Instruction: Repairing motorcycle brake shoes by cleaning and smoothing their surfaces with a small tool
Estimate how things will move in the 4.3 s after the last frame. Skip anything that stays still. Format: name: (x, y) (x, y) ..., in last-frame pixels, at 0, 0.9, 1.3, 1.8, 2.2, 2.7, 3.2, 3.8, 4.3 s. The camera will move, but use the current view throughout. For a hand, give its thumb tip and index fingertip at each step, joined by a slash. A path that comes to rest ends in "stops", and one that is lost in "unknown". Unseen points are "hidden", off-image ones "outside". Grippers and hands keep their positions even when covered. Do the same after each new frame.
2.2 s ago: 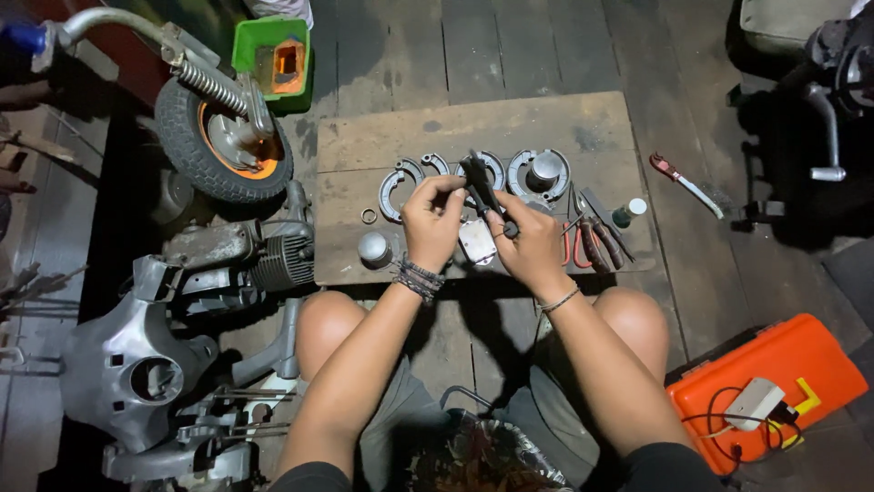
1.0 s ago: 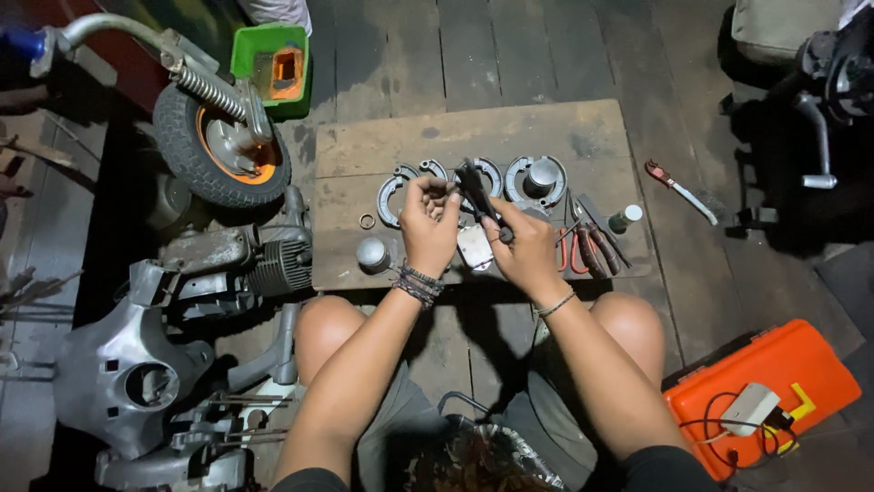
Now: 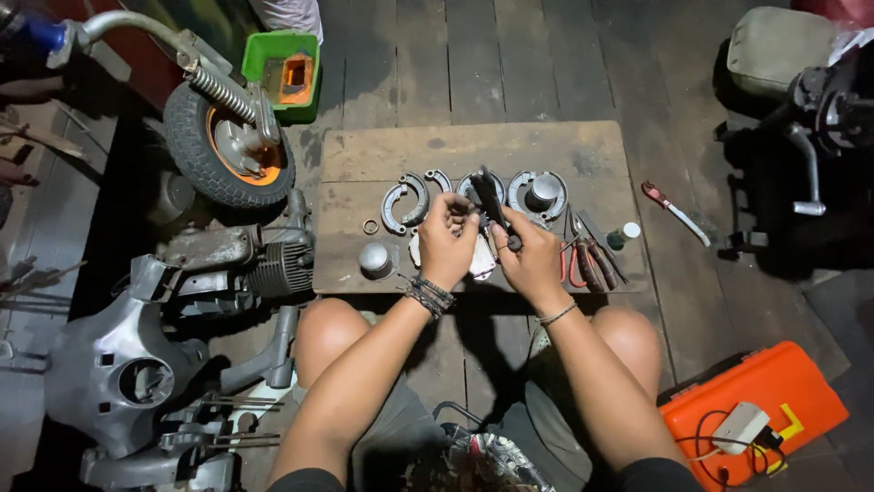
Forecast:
left hand: (473, 216)/(464, 203) (465, 208)/(455, 197) (467, 208)/(454, 195) (471, 213)/(459, 199) (472, 214)/(461, 200) (460, 205)/(449, 194) (463, 207)/(455, 196) (468, 211)/(461, 201) (462, 202)/(454, 194)

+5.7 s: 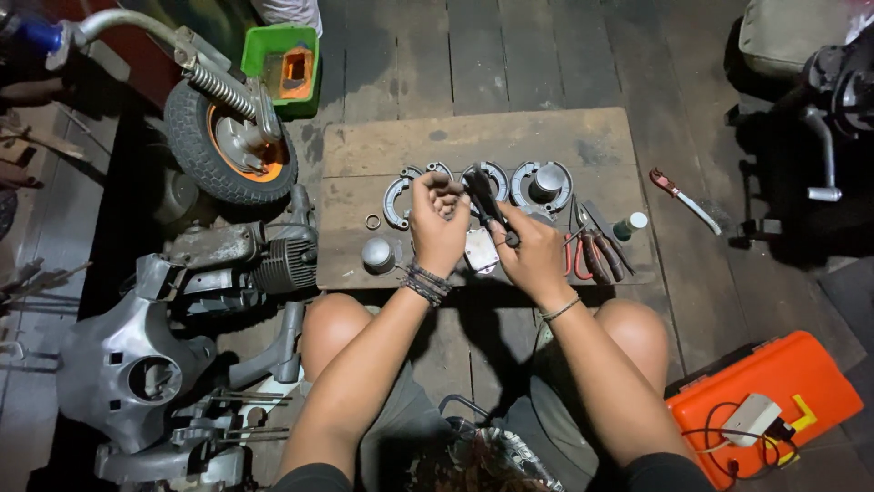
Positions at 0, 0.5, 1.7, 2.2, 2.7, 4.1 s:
black metal plate with shaft: (485, 197) (485, 197) (485, 198) (489, 196) (488, 197) (510, 193)
small piece of sandpaper: (457, 193) (458, 194) (457, 195) (466, 204) (460, 194) (481, 210)
left hand: (462, 198)/(444, 180) (464, 200)/(448, 183) (463, 201)/(448, 183) (472, 207)/(461, 189) (461, 198)/(454, 181) (490, 218)/(480, 199)
right hand: (496, 225)/(492, 208) (494, 225)/(492, 209) (494, 225)/(490, 208) (499, 224)/(495, 209) (496, 224)/(495, 220) (504, 216)/(516, 233)

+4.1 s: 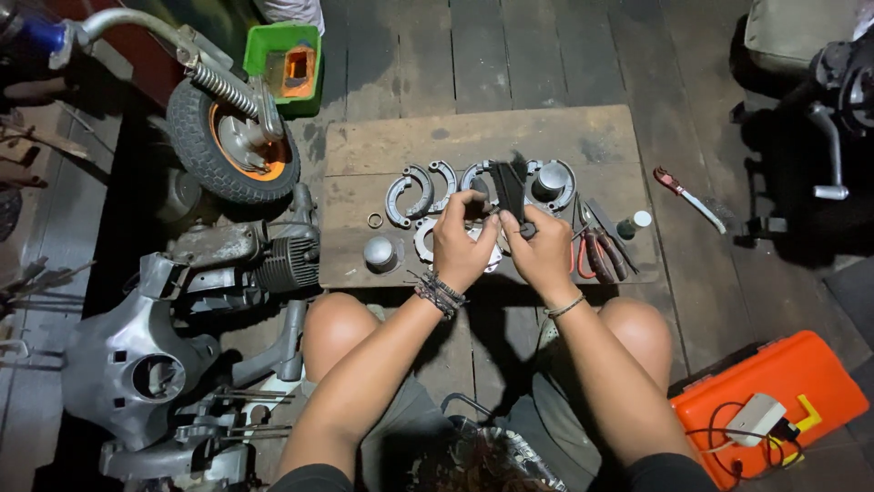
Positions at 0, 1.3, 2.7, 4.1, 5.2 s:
black metal plate with shaft: (511, 191) (489, 198) (501, 197) (496, 200) (519, 191)
small piece of sandpaper: (482, 209) (462, 195) (475, 205) (467, 196) (491, 214)
left hand: (491, 217)/(481, 198) (466, 201)/(449, 180) (478, 212)/(473, 190) (469, 198)/(465, 188) (494, 220)/(495, 206)
right hand: (505, 215)/(517, 232) (490, 221)/(511, 239) (496, 218)/(515, 238) (496, 224)/(511, 240) (507, 212)/(510, 208)

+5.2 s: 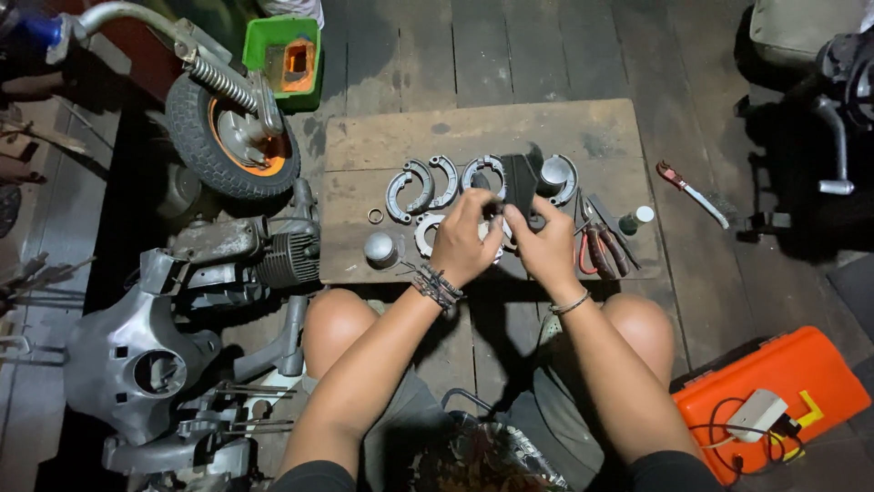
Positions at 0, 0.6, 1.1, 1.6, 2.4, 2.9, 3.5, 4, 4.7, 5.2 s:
black metal plate with shaft: (520, 186) (521, 180) (515, 185) (503, 188) stops
small piece of sandpaper: (492, 209) (495, 211) (494, 205) (486, 200) (486, 199) (471, 187) (483, 191) stops
left hand: (494, 215)/(496, 201) (507, 215)/(501, 206) (494, 209)/(492, 219) (486, 202)/(483, 208) (492, 205)/(482, 205) (475, 192)/(470, 184) (485, 197)/(481, 187) (477, 191)/(472, 182) (484, 197)/(480, 187) (481, 195)/(479, 185)
right hand: (508, 207)/(510, 203) (515, 205)/(515, 208) (516, 206)/(520, 187) (509, 213)/(509, 192) stops

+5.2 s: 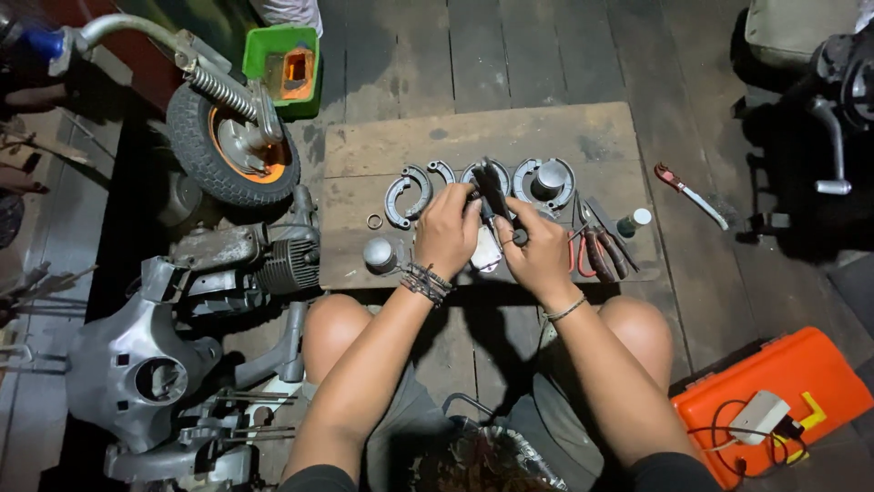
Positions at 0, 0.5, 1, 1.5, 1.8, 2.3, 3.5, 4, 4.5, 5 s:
small piece of sandpaper: (474, 195) (468, 199) (463, 201) (461, 202) (460, 201) (463, 205) (476, 218) (463, 204) (464, 204) (473, 214)
left hand: (477, 200)/(476, 190) (476, 200)/(474, 193) (470, 201)/(470, 193) (466, 203)/(466, 195) (465, 202)/(463, 196) (469, 206)/(470, 200) (482, 219)/(483, 213) (470, 204)/(469, 197) (469, 206)/(468, 199) (479, 215)/(478, 210)

